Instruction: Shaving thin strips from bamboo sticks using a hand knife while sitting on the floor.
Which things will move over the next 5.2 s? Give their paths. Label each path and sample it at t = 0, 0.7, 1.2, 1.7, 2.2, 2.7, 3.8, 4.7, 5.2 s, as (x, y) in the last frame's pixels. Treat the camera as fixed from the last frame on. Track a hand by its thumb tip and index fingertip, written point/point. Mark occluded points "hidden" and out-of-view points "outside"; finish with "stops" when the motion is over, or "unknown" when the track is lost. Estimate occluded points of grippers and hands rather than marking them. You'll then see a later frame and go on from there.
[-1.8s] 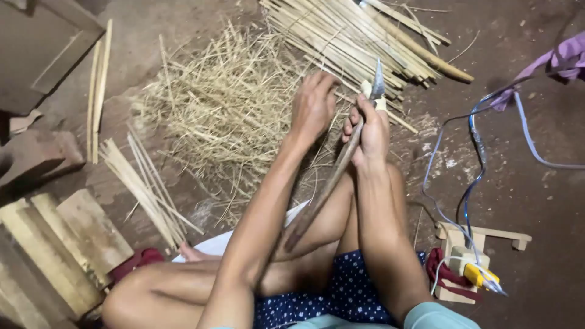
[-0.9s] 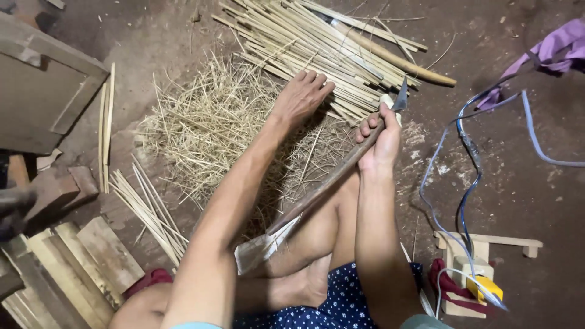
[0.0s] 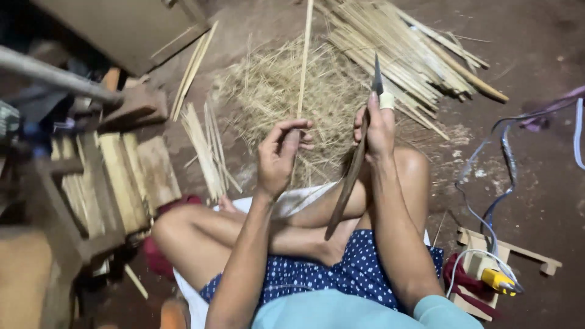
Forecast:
long-handled knife: (360, 151) (314, 209) (320, 209) (347, 173) (333, 226) (354, 186) (353, 223) (342, 217) (367, 184)
thin bamboo stick: (304, 73) (273, 110) (280, 114) (280, 159) (287, 134) (280, 151) (296, 130) (293, 125) (290, 160)
left hand: (296, 130)/(306, 120) (256, 173)/(264, 168) (251, 173)/(262, 175) (253, 213)/(260, 216) (265, 191)/(271, 196) (265, 205)/(271, 208) (281, 190)/(292, 199) (277, 187)/(293, 196) (274, 211)/(286, 214)
right hand: (378, 88)/(360, 117) (279, 166)/(282, 188) (285, 173)/(289, 188) (319, 118)/(306, 107) (295, 194)/(291, 201) (321, 129)/(324, 144) (313, 190)/(310, 200) (303, 179)/(311, 197) (332, 117)/(338, 130)

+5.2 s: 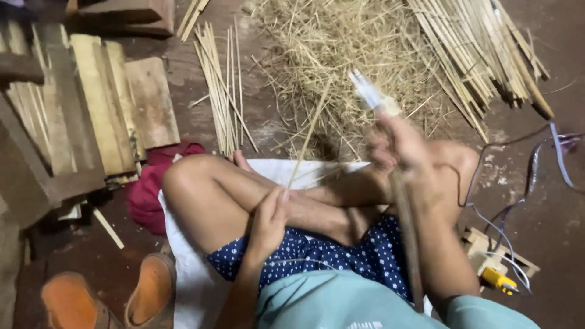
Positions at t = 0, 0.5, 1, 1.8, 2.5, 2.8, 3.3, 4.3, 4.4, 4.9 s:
long-handled knife: (399, 185) (387, 192) (354, 220) (354, 220) (359, 224) (391, 195) (350, 225) (364, 220) (384, 194) (355, 226)
thin bamboo stick: (308, 135) (322, 151) (330, 105) (325, 106) (321, 113) (325, 147) (321, 108) (323, 113) (320, 156) (327, 113)
left hand: (282, 192)/(291, 195) (287, 205)/(296, 219) (298, 178)/(310, 191) (296, 174)/(309, 188) (292, 180)/(306, 193) (287, 202)/(293, 221) (292, 175)/(306, 188) (289, 181)/(300, 193) (288, 202)/(299, 215) (299, 180)/(310, 190)
right hand: (378, 99)/(379, 116) (356, 120)/(353, 133) (319, 177)/(315, 187) (314, 164)/(334, 197) (320, 165)/(334, 192) (365, 132)/(349, 122) (313, 174)/(318, 192) (322, 162)/(341, 192) (358, 122)/(362, 147) (321, 181)/(325, 204)

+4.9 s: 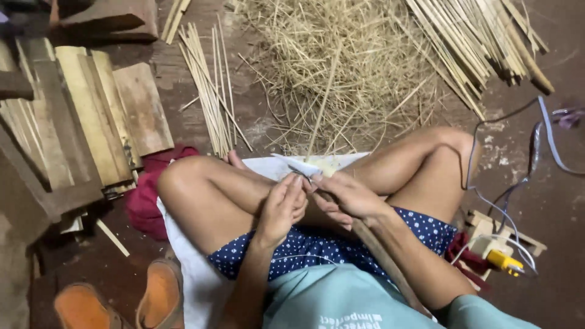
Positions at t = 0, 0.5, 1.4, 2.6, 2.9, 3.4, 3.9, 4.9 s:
long-handled knife: (356, 222) (406, 161) (392, 187) (373, 209) (400, 177) (374, 195) (359, 216) (388, 158)
thin bamboo stick: (322, 110) (302, 143) (304, 149) (316, 125) (301, 136) (318, 132) (313, 117) (317, 168)
left hand: (297, 178)/(309, 188) (279, 206)/(292, 217) (280, 210)/(286, 214) (287, 189)/(302, 203) (283, 199)/(296, 204) (287, 193)/(298, 209) (288, 181)/(300, 197) (291, 217)/(300, 222)
right hand: (319, 178)/(325, 201) (386, 62)/(391, 90) (359, 120)/(341, 109) (323, 144)/(327, 170) (377, 100)/(359, 91) (331, 144)/(304, 139) (318, 158)/(328, 189) (362, 120)/(384, 59)

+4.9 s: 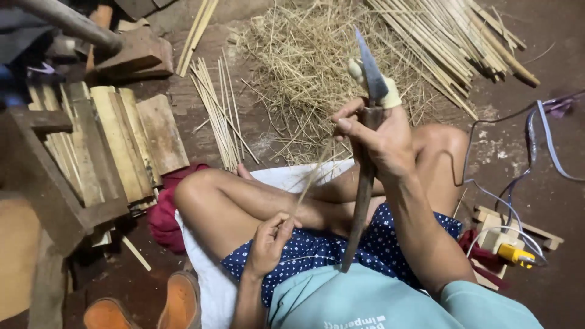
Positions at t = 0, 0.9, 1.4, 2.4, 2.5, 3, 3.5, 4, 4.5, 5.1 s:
long-handled knife: (369, 155) (414, 184) (414, 180) (354, 213) (354, 210) (387, 154) (348, 209) (370, 184) (361, 192) (344, 214)
thin bamboo stick: (313, 175) (323, 189) (284, 168) (324, 103) (322, 103) (292, 160) (310, 116) (301, 132) (312, 132) (310, 114)
left hand: (291, 223)/(301, 228) (282, 214)/(278, 208) (304, 217)/(297, 215) (296, 171)/(309, 183) (293, 173)/(307, 186) (268, 212)/(280, 219) (287, 177)/(298, 185) (277, 189)/(286, 191) (285, 191)/(297, 200) (289, 178)/(302, 188)
right hand: (340, 122)/(354, 70) (385, 149)/(411, 125) (392, 141)/(412, 130) (316, 167)/(311, 183) (315, 165)/(316, 184) (363, 76)/(375, 101) (311, 170)/(322, 191) (338, 129)/(322, 121) (320, 138)/(329, 159) (307, 174)/(319, 200)

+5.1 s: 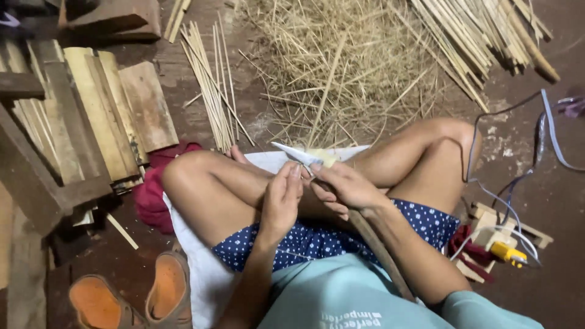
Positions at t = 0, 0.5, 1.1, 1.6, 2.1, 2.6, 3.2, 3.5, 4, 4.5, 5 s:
long-handled knife: (352, 212) (416, 144) (392, 169) (353, 212) (417, 139) (381, 184) (379, 186) (370, 205) (407, 153) (397, 159) (377, 190)
thin bamboo stick: (324, 99) (301, 146) (324, 139) (315, 92) (312, 138) (328, 120) (326, 121) (327, 114) (306, 137) (323, 135) (322, 114)
left hand: (295, 168)/(309, 180) (277, 198)/(290, 205) (291, 191)/(302, 203) (295, 169)/(311, 179) (289, 199)/(299, 207) (297, 186)/(310, 197) (296, 185)/(310, 197) (299, 179)/(314, 189) (282, 195)/(293, 203) (292, 193)/(303, 206) (291, 179)/(306, 189)
right hand: (315, 166)/(327, 195) (401, 57)/(392, 55) (360, 83)/(364, 111) (315, 157)/(333, 194) (411, 52)/(384, 38) (343, 115)/(354, 146) (333, 112)/(349, 139) (330, 152)/(347, 182) (384, 55)/(378, 84) (373, 80)/(356, 68) (331, 130)/(347, 148)

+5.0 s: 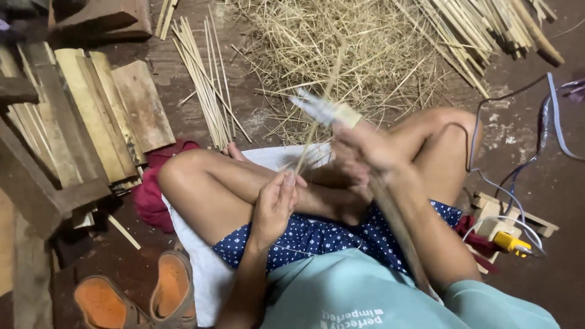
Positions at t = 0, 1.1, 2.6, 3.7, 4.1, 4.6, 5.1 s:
long-handled knife: (378, 186) (362, 215) (403, 162) (361, 219) (398, 167) (424, 142) (380, 197)
thin bamboo stick: (321, 110) (324, 102) (326, 133) (328, 104) (334, 133) (320, 137) (323, 118)
left hand: (290, 175)/(306, 185) (294, 174)/(309, 180) (298, 192)/(308, 202) (303, 173)/(316, 187) (305, 185)/(315, 198) (295, 196)/(303, 207) (297, 182)/(312, 190)
right hand: (331, 125)/(347, 144) (316, 156)/(338, 194) (371, 86)/(353, 73) (321, 166)/(323, 185) (380, 88)/(359, 71) (417, 51)/(391, 39) (340, 135)/(316, 122)

